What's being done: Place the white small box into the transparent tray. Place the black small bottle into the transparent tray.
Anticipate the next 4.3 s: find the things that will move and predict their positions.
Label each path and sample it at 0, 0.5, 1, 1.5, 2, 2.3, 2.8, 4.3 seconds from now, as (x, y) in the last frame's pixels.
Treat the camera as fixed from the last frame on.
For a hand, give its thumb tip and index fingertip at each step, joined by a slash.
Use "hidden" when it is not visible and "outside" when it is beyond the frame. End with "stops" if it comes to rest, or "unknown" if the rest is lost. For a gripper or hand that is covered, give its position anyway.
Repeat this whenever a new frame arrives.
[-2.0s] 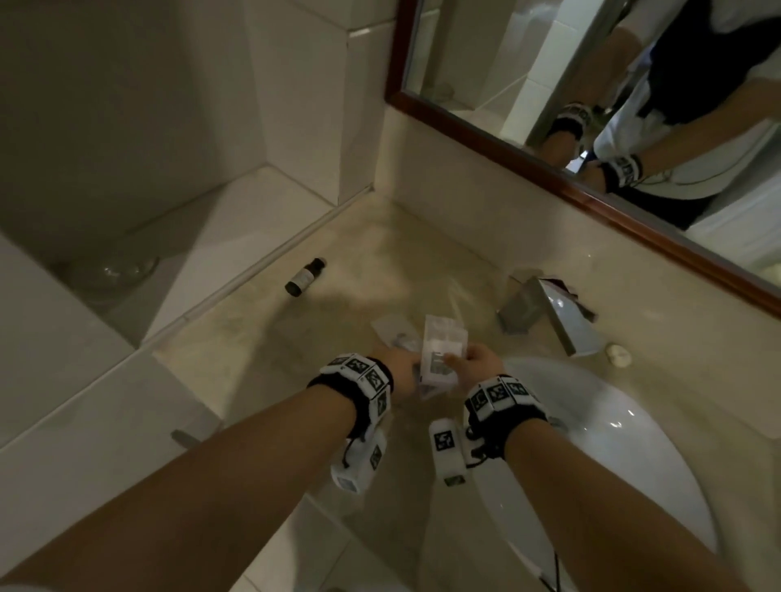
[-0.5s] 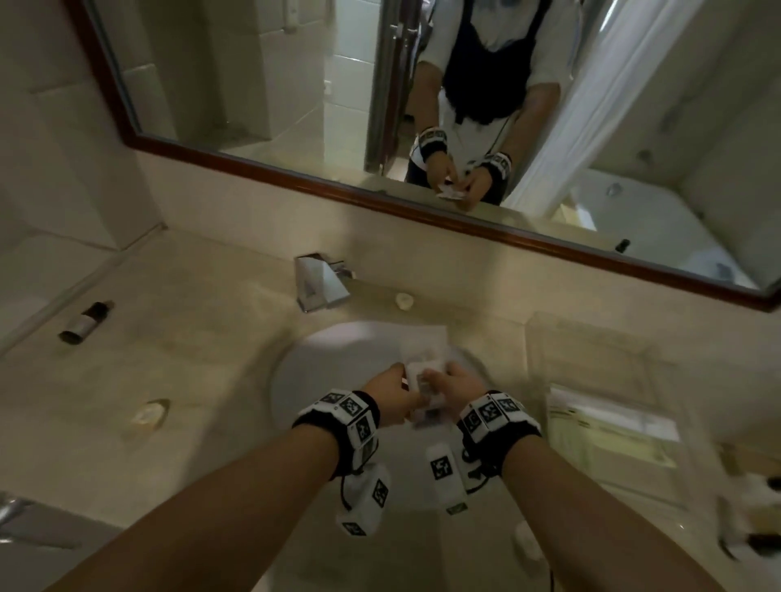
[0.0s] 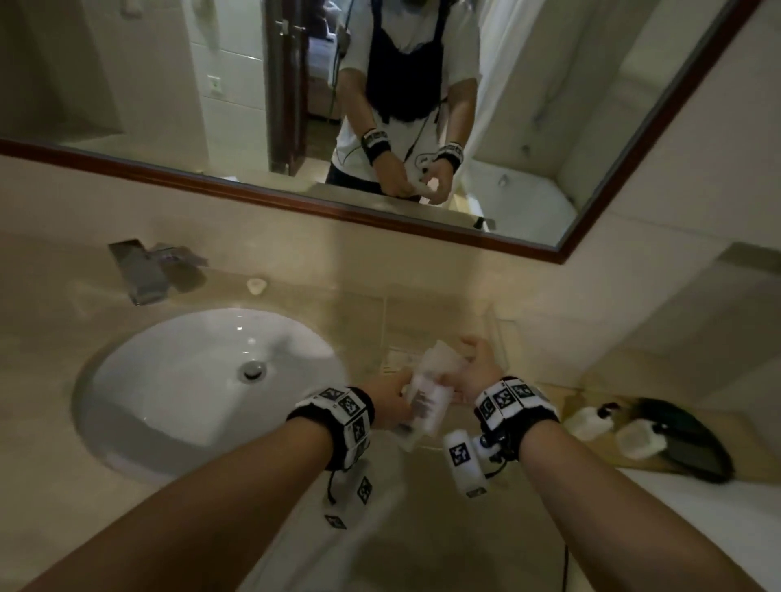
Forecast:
small white boxes in wrappers: (430, 391) (485, 419) (468, 391) (460, 408) (455, 401) (444, 384) (441, 387) (451, 388)
left hand: (417, 417)/(420, 377) (461, 420)/(468, 403) (436, 388)/(427, 368) (440, 396)/(439, 381) (437, 393)/(441, 385) (423, 373)/(425, 369) (423, 417)/(417, 378) (501, 463)/(494, 435)
right hand: (431, 375)/(455, 345) (491, 412)/(506, 406) (484, 390)/(494, 404) (477, 395)/(487, 382) (470, 400)/(465, 384) (465, 396)/(459, 378) (446, 404)/(446, 388) (499, 454)/(499, 431)

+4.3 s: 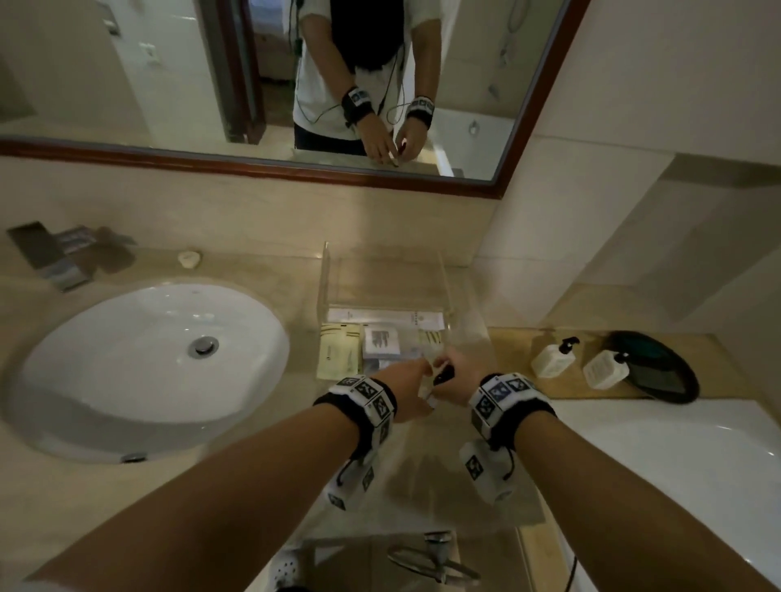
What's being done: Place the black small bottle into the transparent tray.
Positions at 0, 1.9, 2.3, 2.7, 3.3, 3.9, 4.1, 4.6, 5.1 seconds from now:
small black bottle with white label: hidden outside outside outside (191, 319) (388, 342) (408, 366) (403, 374) (392, 373)
small black bottle with white label: (441, 376) outside outside outside (216, 322) (439, 350) (447, 351) (435, 364) (421, 375)
left hand: (429, 402)/(427, 377) outside outside outside (194, 334)/(199, 329) (386, 348)/(373, 351) (404, 368)/(396, 362) (394, 373)/(388, 375) (387, 369)/(389, 367)
right hand: (428, 394)/(430, 372) outside outside outside (215, 337)/(221, 322) (434, 351)/(435, 359) (443, 364)/(447, 356) (432, 371)/(436, 360) (429, 375)/(428, 368)

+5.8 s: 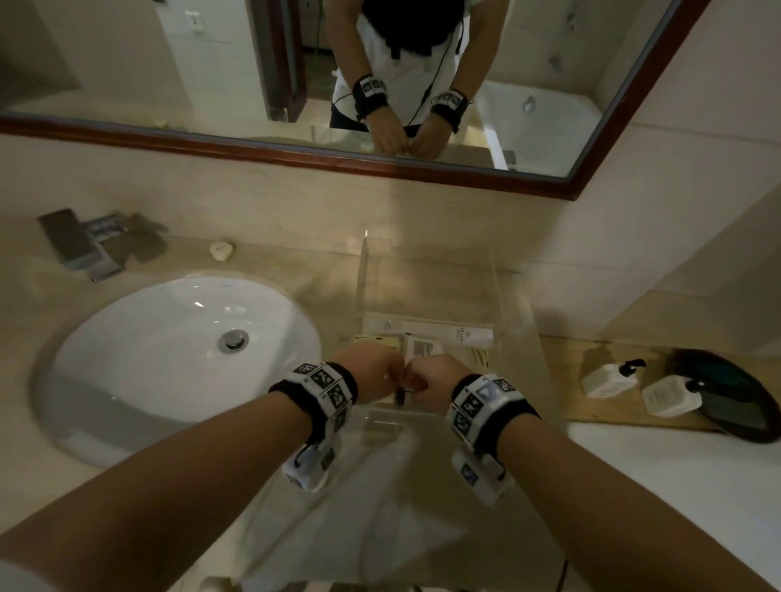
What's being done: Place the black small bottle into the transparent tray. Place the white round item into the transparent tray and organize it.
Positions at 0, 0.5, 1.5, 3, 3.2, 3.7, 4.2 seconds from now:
white round wrapped soap: outside outside outside hidden hidden hidden (145, 314)
left hand: (393, 379)/(399, 380) (296, 428)/(307, 430) (84, 431)/(99, 424) (76, 337)/(92, 324) (101, 328)/(117, 318) (123, 329)/(137, 320) (142, 318)/(158, 306)
right hand: (410, 390)/(406, 385) (328, 449)/(317, 442) (115, 422)/(137, 423) (190, 287)/(190, 279) (217, 265)/(207, 245) (219, 269)/(215, 260) (185, 279)/(189, 287)

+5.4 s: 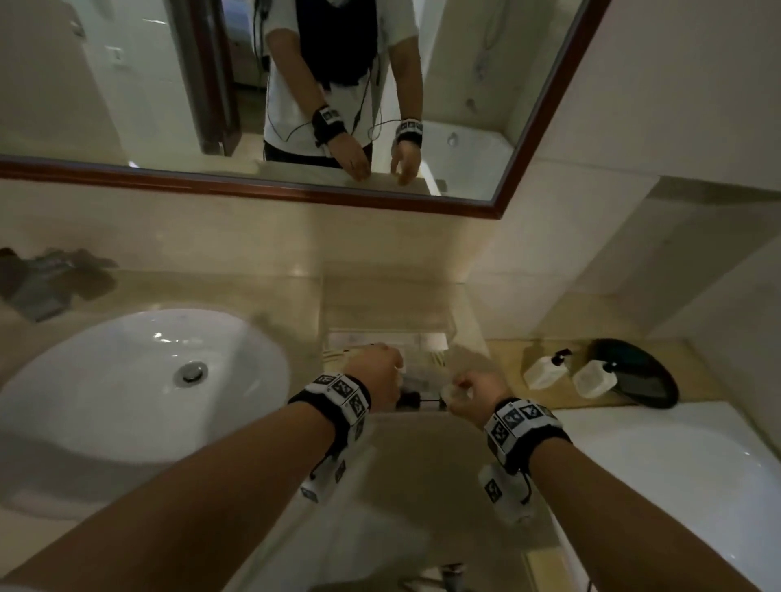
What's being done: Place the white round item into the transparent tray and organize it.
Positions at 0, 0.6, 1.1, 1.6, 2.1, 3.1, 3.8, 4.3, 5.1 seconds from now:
small white boxes in wrappers: (383, 356) (383, 356) (383, 356) (383, 356) (402, 361) (390, 355) (387, 301) stops
white round wrapped soap: (454, 394) (447, 348) (459, 347) (451, 346) (444, 345) stops
white round wrapped soap: hidden hidden hidden (469, 349) (458, 356) hidden hidden (451, 349) (451, 349)
transparent tray with toiletry packets: (388, 372) (388, 372) (388, 372) (388, 372) (388, 372) (388, 372) (388, 372) (393, 373) (393, 354)
left hand: (394, 375)/(396, 366) (426, 374)/(421, 356) (436, 382)/(433, 377) (419, 373)/(420, 371) (398, 377)/(401, 359) (346, 375)/(353, 358) (360, 386)/(365, 367) (362, 389)/(369, 368) (381, 399)/(370, 359)
right hand: (450, 398)/(454, 382) (448, 367)/(435, 344) (449, 375)/(447, 354) (441, 389)/(443, 360) (448, 386)/(443, 381) (403, 377)/(394, 363) (399, 402)/(401, 381) (398, 414)/(401, 409) (406, 396)/(409, 382)

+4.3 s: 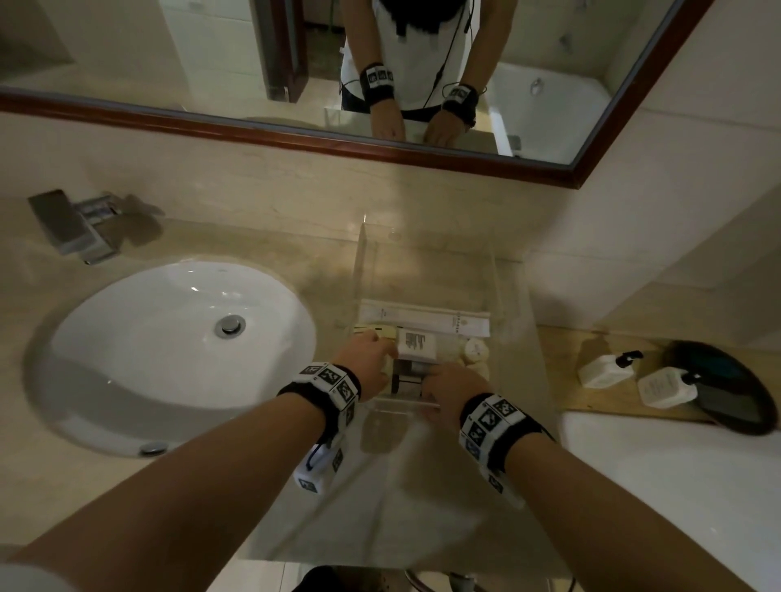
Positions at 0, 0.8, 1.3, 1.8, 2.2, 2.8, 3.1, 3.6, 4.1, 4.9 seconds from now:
transparent tray with toiletry packets: (422, 358) (425, 337) (424, 319) (425, 314) (423, 308) (422, 293) stops
left hand: (386, 371)/(397, 348) (404, 386)/(399, 340) (381, 363)/(392, 325) (384, 361)/(393, 323) (384, 351)/(394, 335) (386, 337)/(397, 281) (388, 335)/(399, 283) (389, 339)/(399, 290) (392, 327)/(400, 317) (394, 332)/(402, 317)
right hand: (422, 404)/(426, 398) (433, 386)/(439, 370) (439, 402)/(442, 376) (426, 368)/(424, 320) (429, 357)/(426, 340) (434, 339)/(442, 296) (434, 340)/(441, 297) (431, 340)/(437, 306) (450, 337)/(454, 319) (477, 344)/(454, 315)

